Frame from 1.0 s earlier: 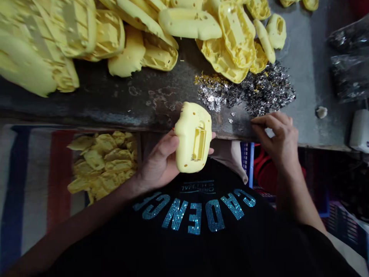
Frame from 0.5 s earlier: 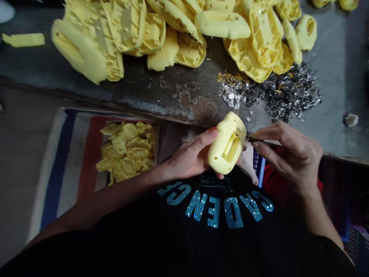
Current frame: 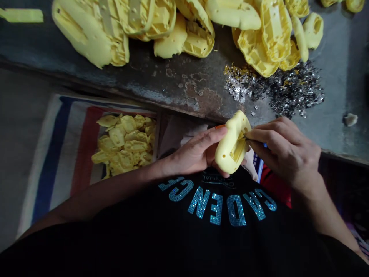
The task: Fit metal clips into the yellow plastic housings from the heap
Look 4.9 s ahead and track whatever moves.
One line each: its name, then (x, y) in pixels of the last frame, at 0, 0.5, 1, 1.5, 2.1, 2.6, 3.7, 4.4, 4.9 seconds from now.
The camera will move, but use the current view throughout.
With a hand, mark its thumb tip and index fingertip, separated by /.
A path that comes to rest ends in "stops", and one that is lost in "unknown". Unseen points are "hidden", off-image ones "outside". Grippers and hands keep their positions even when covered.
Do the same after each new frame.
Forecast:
yellow plastic housing: (233, 142) (232, 141) (233, 142) (240, 149) (240, 148) (222, 126) (234, 150) (231, 147) (240, 149)
left hand: (230, 126)/(247, 140) (228, 127)/(247, 138) (229, 129)/(250, 136) (242, 160)/(243, 130) (236, 157)/(237, 145) (214, 115)/(230, 117) (230, 135)/(244, 137) (227, 134)/(243, 132) (242, 162)/(243, 130)
right hand: (247, 141)/(242, 139) (251, 141)/(245, 142) (250, 148)/(243, 136) (239, 148)/(245, 123) (245, 146)/(257, 123) (254, 112)/(252, 115) (250, 138)/(250, 143) (249, 143)/(239, 142) (242, 147)/(246, 123)

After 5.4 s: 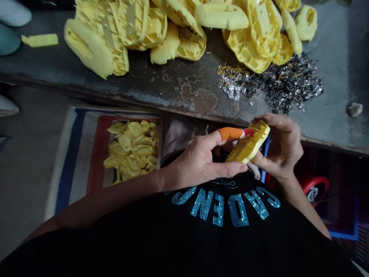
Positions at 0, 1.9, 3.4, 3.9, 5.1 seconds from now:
yellow plastic housing: (264, 25) outside (223, 132) (220, 136) (229, 145)
small metal clip: hidden hidden hidden (295, 127) (252, 126)
left hand: (247, 169)/(248, 135) (193, 115)/(199, 98) (216, 109)/(238, 123) (213, 106)/(234, 123) (238, 118)/(256, 138)

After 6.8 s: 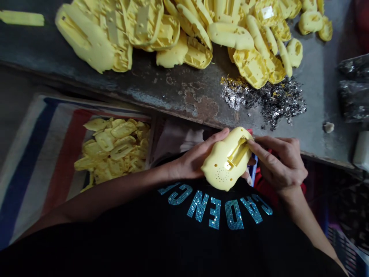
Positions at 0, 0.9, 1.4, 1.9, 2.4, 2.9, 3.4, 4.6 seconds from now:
yellow plastic housing: (228, 158) (241, 154) (237, 137) (232, 117) (223, 127) (224, 131) (230, 142) (233, 143)
left hand: (238, 127)/(253, 141) (239, 167)/(245, 146) unknown
right hand: (252, 152)/(249, 141) (250, 151)/(254, 144) (261, 146)/(254, 143) unknown

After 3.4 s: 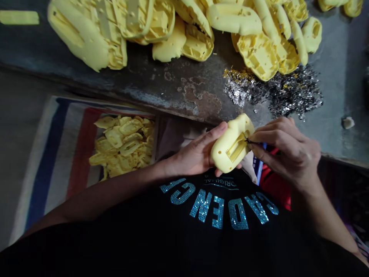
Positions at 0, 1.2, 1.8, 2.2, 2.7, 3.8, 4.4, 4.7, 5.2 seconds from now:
yellow plastic housing: (232, 143) (236, 144) (238, 148) (238, 147) (237, 149) (236, 148) (239, 152) (243, 149) (221, 125)
small metal clip: (246, 140) (244, 143) (253, 145) (248, 143) (248, 145) hidden hidden hidden hidden
left hand: (232, 124)/(247, 138) (238, 137)/(245, 131) (236, 133)/(249, 135) (239, 138)/(247, 135) (239, 137)/(248, 137) (233, 136)/(247, 135) (242, 170)/(245, 141) (243, 162)/(241, 149) (215, 122)/(224, 112)
right hand: (248, 145)/(246, 143) (244, 147)/(243, 146) (254, 144)/(261, 151) (249, 144)/(256, 148) (246, 146)/(256, 150) (254, 147)/(252, 138) (242, 148)/(249, 129) (248, 148)/(261, 129) (253, 110)/(254, 117)

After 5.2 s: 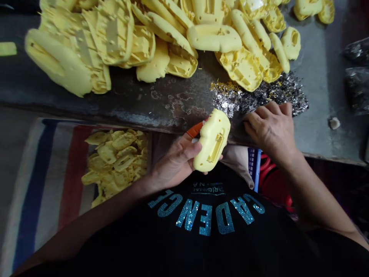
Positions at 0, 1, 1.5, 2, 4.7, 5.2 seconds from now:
yellow plastic housing: (212, 141) (230, 171) (227, 166) (225, 166) hidden hidden
yellow plastic housing: (214, 38) (214, 38) (214, 38) (214, 38) (182, 160) (218, 156)
small metal clip: hidden (242, 159) (233, 158) hidden hidden hidden
left hand: (203, 141)/(215, 125) (225, 166)/(242, 152) (219, 159)/(240, 150) (222, 174)/(229, 145) (194, 166)/(202, 135) (223, 138)/(242, 141)
right hand: (243, 119)/(244, 125) (241, 159)/(247, 165) (242, 158)/(239, 156) (225, 164)/(229, 139) (278, 138)/(275, 138) (266, 146)/(267, 146)

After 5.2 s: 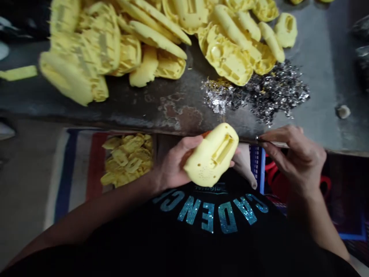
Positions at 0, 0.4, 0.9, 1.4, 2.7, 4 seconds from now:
yellow plastic housing: (212, 155) (208, 166) (211, 168) (213, 166) (190, 144) (197, 142)
small metal clip: (257, 139) (226, 144) (226, 146) (230, 147) hidden hidden
left hand: (203, 135)/(232, 138) (193, 148)/(227, 145) (195, 149)/(223, 148) (194, 145)/(225, 147) (188, 179)/(188, 120) (173, 133)/(204, 122)
right hand: (259, 141)/(258, 140) (232, 150)/(224, 149) (232, 152)/(224, 151) (236, 151)/(225, 149) (225, 135)/(225, 133) (244, 127)/(243, 129)

